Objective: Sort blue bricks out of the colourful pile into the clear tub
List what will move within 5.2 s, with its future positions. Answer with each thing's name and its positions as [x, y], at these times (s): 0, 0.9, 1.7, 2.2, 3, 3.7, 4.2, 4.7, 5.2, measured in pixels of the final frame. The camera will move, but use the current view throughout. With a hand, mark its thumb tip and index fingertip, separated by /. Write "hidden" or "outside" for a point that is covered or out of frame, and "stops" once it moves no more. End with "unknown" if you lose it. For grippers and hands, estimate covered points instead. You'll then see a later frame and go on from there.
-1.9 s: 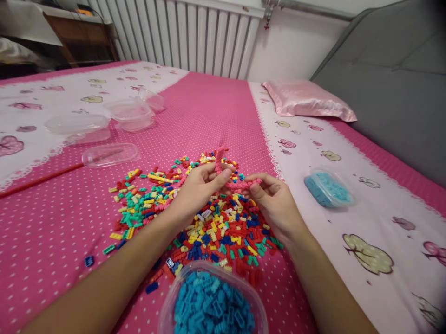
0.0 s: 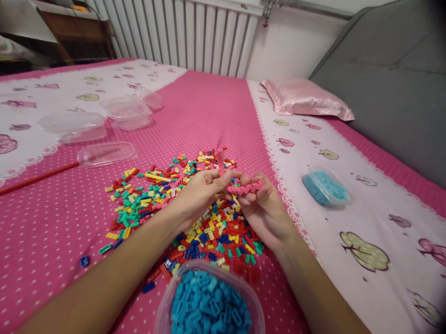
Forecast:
curved chain of pink bricks: [237, 190] [242, 192] [242, 189] [245, 212] [246, 212] [247, 194] [231, 169] [230, 180] [237, 180]
left hand: [243, 173]/[246, 182] [241, 176]/[246, 189] [250, 198]/[248, 178] [234, 188]/[239, 179] [228, 186]/[225, 190] [228, 183]/[224, 183] [216, 181]/[211, 183] [221, 182]/[212, 185] [228, 179]/[216, 176]
right hand: [263, 184]/[253, 185] [258, 188]/[256, 183] [261, 168]/[256, 169] [244, 179]/[244, 184] [240, 189]/[237, 190] [244, 177]/[234, 180] [241, 181]/[239, 175] [240, 181]/[242, 178] [237, 184]/[244, 184]

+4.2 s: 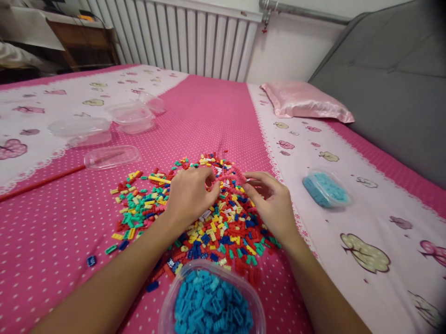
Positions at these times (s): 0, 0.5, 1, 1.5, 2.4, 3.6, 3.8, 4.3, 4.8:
curved chain of pink bricks: [232, 172] [232, 182] [239, 182] [241, 184] [228, 184] hidden hidden hidden hidden
left hand: [218, 183]/[213, 185] [222, 184]/[214, 187] [229, 181]/[218, 178] [245, 192]/[239, 183] [226, 185]/[227, 182] [225, 208]/[227, 205] [233, 211]/[234, 206] [235, 215]/[235, 218] [242, 226]/[238, 225]
right hand: [242, 183]/[240, 177] [241, 183]/[243, 180] [238, 186]/[245, 186] [247, 180]/[248, 182] [242, 179]/[234, 181] [245, 206]/[240, 198] [245, 214]/[245, 211] [247, 218]/[245, 218] [248, 221]/[243, 222]

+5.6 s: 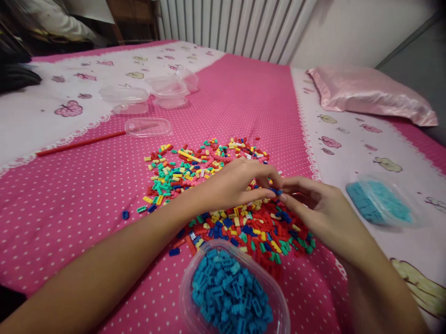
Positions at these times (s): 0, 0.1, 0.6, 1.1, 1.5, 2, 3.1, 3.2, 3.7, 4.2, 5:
small stack of dark blue bricks: [278, 193] [277, 193] [274, 189] [273, 190] [270, 192] [274, 190] hidden hidden hidden [246, 200] [247, 201]
left hand: [276, 196]/[281, 191] [275, 195]/[276, 193] [270, 188]/[271, 187] [268, 190]/[270, 188] [271, 198]/[267, 192] [271, 192]/[266, 192] [202, 203]/[203, 204] [199, 216]/[203, 219] [217, 224]/[218, 227] [224, 217]/[230, 217] [230, 206]/[237, 211]
right hand: [279, 195]/[270, 186] [275, 195]/[267, 191] [281, 193]/[272, 178] [279, 194]/[270, 188] [279, 198]/[271, 194] [277, 193]/[273, 191] [243, 219]/[232, 221] [230, 228]/[216, 228] [238, 220]/[234, 225] [249, 202]/[248, 201] [248, 203]/[242, 193]

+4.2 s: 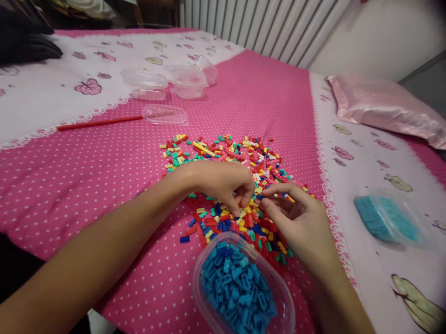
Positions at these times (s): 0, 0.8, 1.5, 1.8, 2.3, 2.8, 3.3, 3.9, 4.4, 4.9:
small stack of dark blue bricks: [260, 197] [259, 198] [277, 188] [281, 187] [282, 186] [274, 190] [221, 261] [223, 255] [224, 250] [224, 250]
dark blue brick: hidden hidden hidden hidden hidden hidden hidden hidden [256, 232] [203, 277]
left hand: [234, 211]/[240, 211] [242, 201]/[249, 206] [280, 192]/[279, 191] [292, 194]/[283, 188] [290, 190]/[274, 189] [263, 197]/[264, 190] [245, 178]/[255, 178] [249, 181]/[252, 181] [242, 194]/[246, 196] [242, 195]/[243, 198]
right hand: [262, 199]/[262, 197] [260, 200]/[256, 190] [283, 190]/[284, 195] [291, 189]/[288, 195] [279, 188]/[283, 185] [278, 194]/[275, 188] [224, 260]/[217, 255] [218, 275]/[212, 259] [257, 227]/[250, 230] [207, 270]/[204, 266]

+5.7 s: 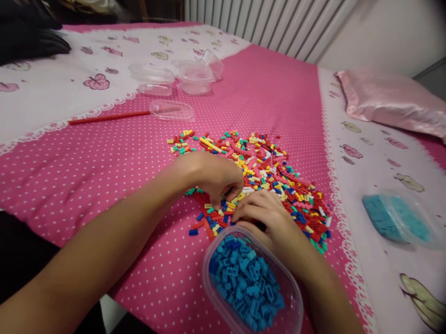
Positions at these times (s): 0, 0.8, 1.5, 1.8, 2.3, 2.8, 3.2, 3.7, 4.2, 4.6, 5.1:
small cluster of dark blue bricks: hidden hidden [276, 183] [280, 181] [279, 181] [288, 182] [281, 179] [274, 158] [272, 162] [277, 166] [285, 175]
left hand: [215, 201]/[228, 205] [211, 210]/[222, 217] [269, 183]/[278, 184] [273, 181]/[274, 180] [274, 182]/[272, 182] [284, 183]/[279, 184] [280, 178]/[275, 178] [274, 162]/[275, 158] [268, 166]/[271, 162] [272, 171]/[279, 167] [284, 180]/[287, 174]
right hand: [235, 221]/[232, 225] [252, 204]/[248, 205] [279, 184]/[279, 173] [282, 183]/[283, 179] [278, 184]/[279, 182] [286, 182]/[289, 183] [283, 180]/[288, 175] [276, 186]/[278, 182] [242, 213]/[244, 213] [268, 192]/[266, 194] [297, 177]/[297, 172]

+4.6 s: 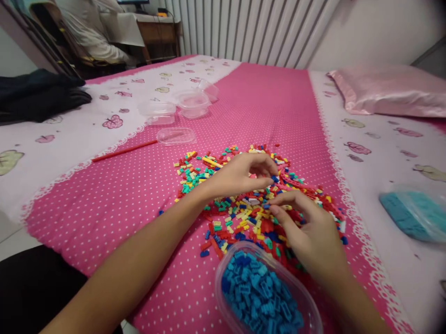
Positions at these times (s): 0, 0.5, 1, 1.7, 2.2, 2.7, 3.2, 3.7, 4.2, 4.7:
small cluster of dark blue bricks: [275, 178] [283, 186] [287, 187] [294, 192] [292, 188] [290, 186] [292, 188] [286, 186] [272, 156] [281, 168]
small dark blue brick: hidden hidden hidden hidden hidden hidden hidden hidden [251, 218] [283, 196]
left hand: [271, 183]/[277, 179] [283, 191]/[285, 185] [285, 193]/[287, 186] [286, 197]/[286, 192] [290, 201]/[286, 190] [285, 188]/[290, 180] [295, 189]/[287, 186] [292, 196]/[285, 188] [281, 165]/[268, 160] [286, 178]/[280, 164]
right hand: [270, 204]/[269, 206] [294, 187]/[293, 182] [291, 188]/[293, 182] [292, 191]/[293, 186] [295, 190]/[293, 183] [293, 188]/[292, 179] [287, 190]/[287, 185] [284, 192]/[289, 189] [249, 221]/[243, 217] [283, 198]/[282, 194]

